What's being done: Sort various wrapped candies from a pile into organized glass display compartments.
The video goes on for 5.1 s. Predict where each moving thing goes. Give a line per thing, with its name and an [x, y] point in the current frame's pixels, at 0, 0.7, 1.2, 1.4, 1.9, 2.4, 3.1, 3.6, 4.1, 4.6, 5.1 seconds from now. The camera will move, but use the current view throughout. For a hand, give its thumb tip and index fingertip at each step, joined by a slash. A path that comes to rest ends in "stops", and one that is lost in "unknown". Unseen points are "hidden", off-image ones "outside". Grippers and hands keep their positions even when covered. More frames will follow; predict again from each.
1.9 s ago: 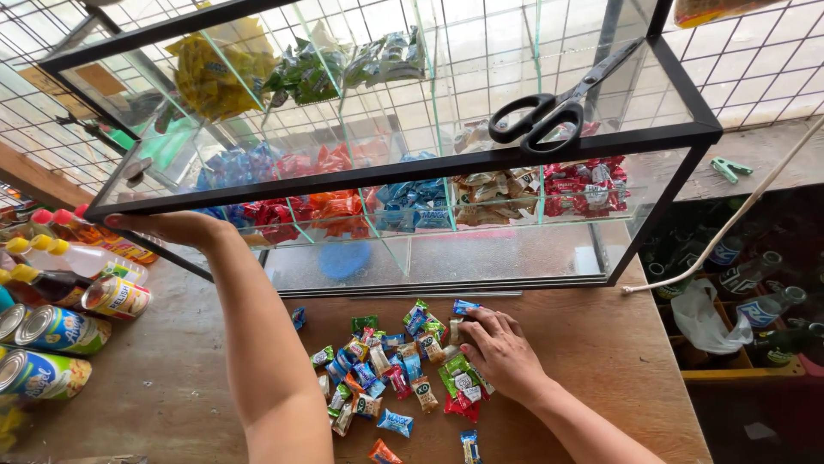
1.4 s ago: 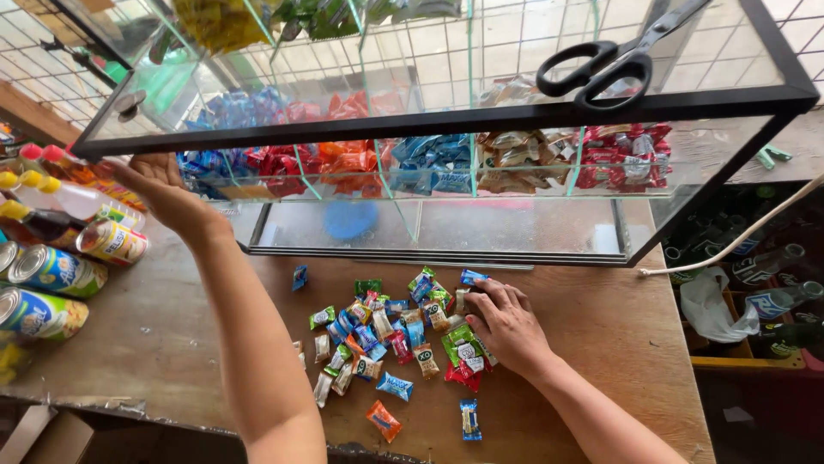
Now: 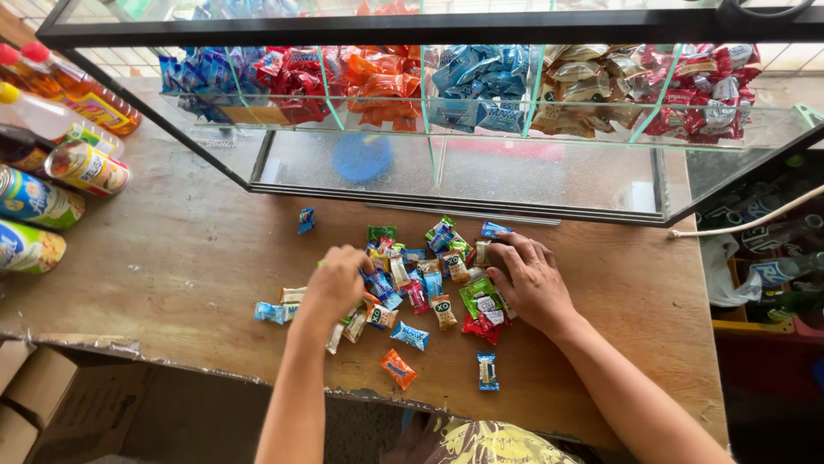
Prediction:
first handful of blue candies: hidden [331, 278] [308, 245] [316, 250] [337, 261] [315, 270] [336, 277] [325, 283] [341, 309] [187, 178] hidden
left hand: [353, 270]/[366, 265] [333, 284]/[339, 266] [328, 238]/[330, 242] [357, 250]/[341, 243] [352, 263]/[346, 256] [297, 236]/[325, 236] [342, 278]/[340, 264] [334, 272]/[333, 274] [342, 272]/[355, 275] [163, 144]/[176, 145] [221, 54]/[207, 43]
right hand: [491, 270]/[492, 246] [391, 286]/[386, 269] [370, 264]/[378, 253] [386, 260]/[393, 253] [366, 293]/[377, 266] [352, 285]/[364, 270] [381, 291]/[380, 283] [393, 292]/[395, 278] [347, 290]/[350, 278] [445, 262]/[449, 250] [450, 263]/[451, 249]

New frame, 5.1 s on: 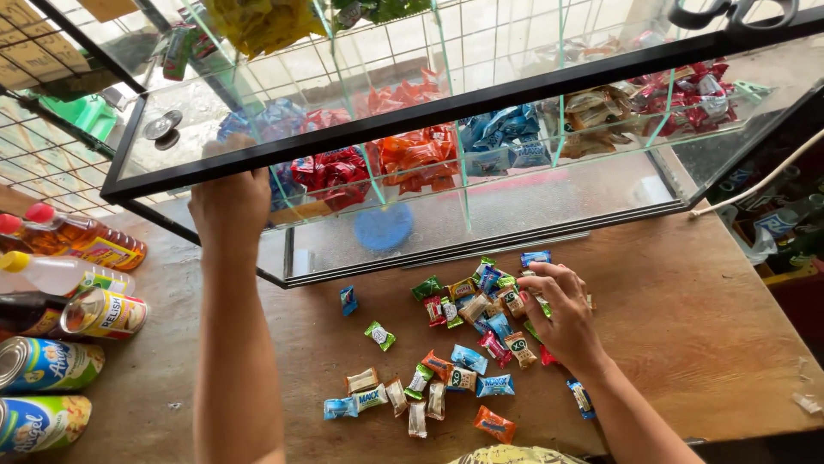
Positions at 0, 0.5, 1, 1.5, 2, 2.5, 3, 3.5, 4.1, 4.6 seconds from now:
second handful of blue candies: hidden hidden hidden hidden [441, 303] [467, 306] [329, 311] [311, 326] [460, 350] [458, 358]
small bunch of blue candies: hidden hidden hidden [504, 311] [514, 317] [546, 300] [578, 282] [537, 270] [614, 333] [573, 384]
left hand: [261, 156]/[247, 149] [264, 135]/[247, 105] [303, 265]/[305, 251] [454, 341]/[464, 326] [437, 296]/[449, 289] [471, 310]/[462, 297] [319, 294]/[324, 296] [303, 307]/[305, 311] [463, 358]/[452, 347] [506, 391]/[500, 373]
right hand: [525, 294]/[523, 280] [531, 289]/[527, 277] [499, 301]/[484, 286] [501, 303]/[501, 287] [518, 306]/[515, 295] [502, 329]/[509, 322] [586, 260]/[575, 261] [534, 274]/[539, 262] [613, 320]/[607, 333] [566, 390]/[579, 370]

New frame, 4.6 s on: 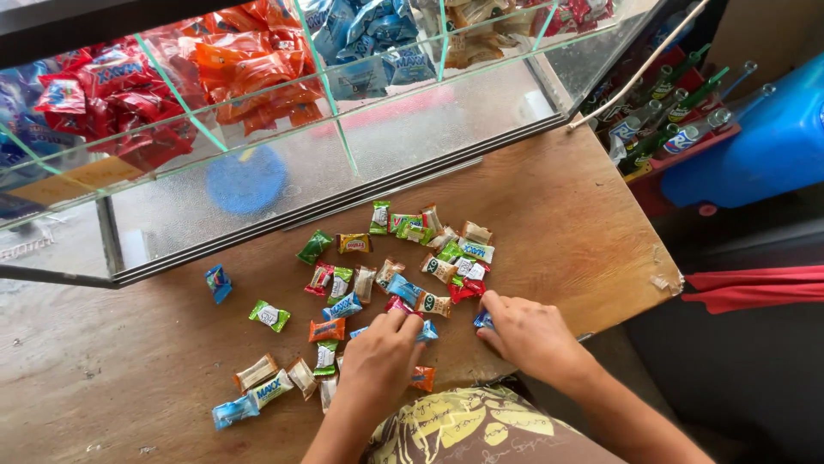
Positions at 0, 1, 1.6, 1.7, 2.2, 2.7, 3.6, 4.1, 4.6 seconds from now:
second handful of blue candies: [368, 325] [367, 346] outside hidden hidden hidden hidden hidden hidden
handful of light blue candies: hidden hidden hidden hidden hidden hidden [420, 300] [336, 323] [453, 267]
light blue wrapped candy: [234, 411] [234, 411] [234, 411] [234, 411] [234, 411] [234, 411] [247, 409] [254, 408] [262, 399]
pale green Maxx candy: [270, 389] [270, 389] [270, 389] [270, 389] [270, 389] [270, 389] [291, 371] [243, 370] [244, 332]
left hand: [423, 346]/[414, 328] [335, 315]/[365, 308] outside outside outside [193, 402]/[181, 370] [295, 378]/[279, 353] [262, 375]/[239, 353] [373, 361]/[358, 329]
right hand: [479, 328]/[488, 305] [435, 298]/[401, 277] [459, 282]/[455, 270] [457, 285]/[453, 274] [455, 285]/[451, 276] [437, 312]/[433, 303] [434, 316]/[423, 288] [357, 319]/[336, 309] [460, 264]/[434, 262]

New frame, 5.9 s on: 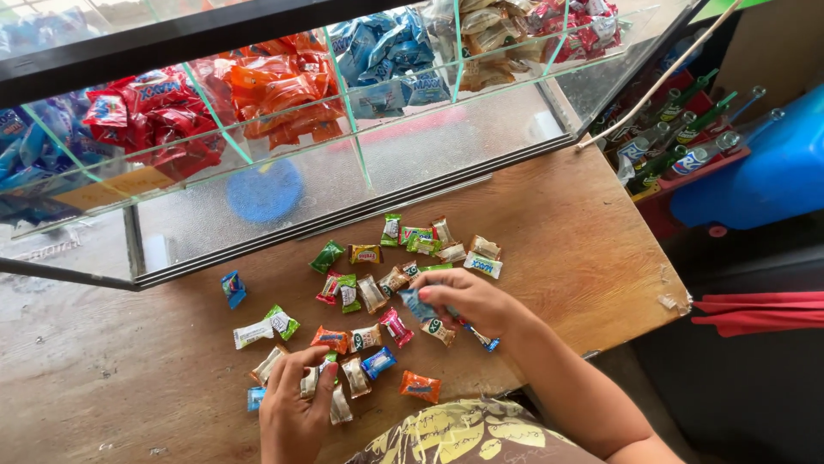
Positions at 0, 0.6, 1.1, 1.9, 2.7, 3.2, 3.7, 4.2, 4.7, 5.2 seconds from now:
handful of light blue candies: [420, 304] [505, 255] [478, 275] [391, 350] [255, 413] [407, 213] hidden hidden hidden hidden
small light blue candy: hidden hidden hidden hidden hidden hidden [426, 220] [452, 259] [436, 256] hidden
left hand: [333, 366]/[323, 348] [315, 364]/[306, 349] [408, 351]/[414, 321] [187, 336]/[185, 329] [170, 342]/[170, 339] [184, 336]/[184, 337] [174, 342]/[172, 334] [179, 339]/[178, 332] stops
right hand: [421, 296]/[414, 298] [487, 257]/[473, 251] [495, 249]/[463, 243] [393, 365]/[398, 339] [279, 404]/[279, 391] [402, 200]/[388, 202] [364, 51]/[383, 23] [430, 222]/[431, 211] [450, 263]/[447, 241] [402, 63]/[387, 34]

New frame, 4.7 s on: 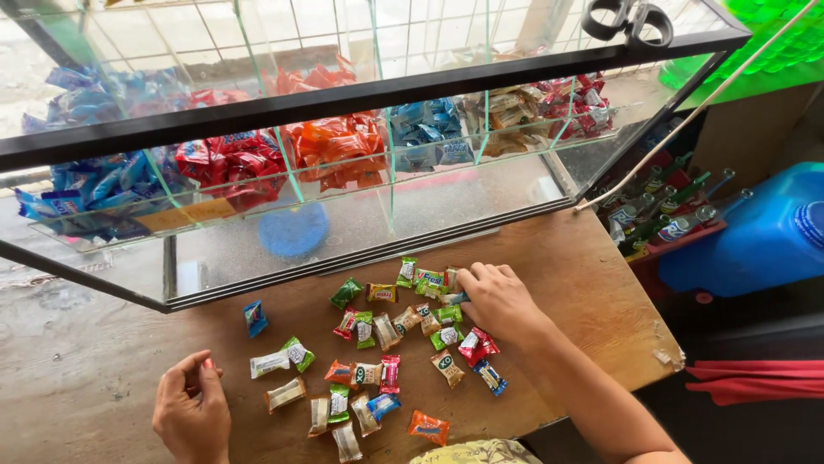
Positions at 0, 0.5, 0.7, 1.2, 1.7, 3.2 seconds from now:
left hand: [205, 362]/[205, 355] [202, 366]/[203, 358] [206, 370]/[205, 362] [223, 371]/[227, 360] [304, 345]/[308, 334] [314, 372]/[320, 342]
right hand: [465, 306]/[464, 285] [448, 133]/[440, 111] [437, 115]/[439, 98] [481, 271]/[479, 261] [462, 336]/[457, 321] [482, 295]/[470, 279]

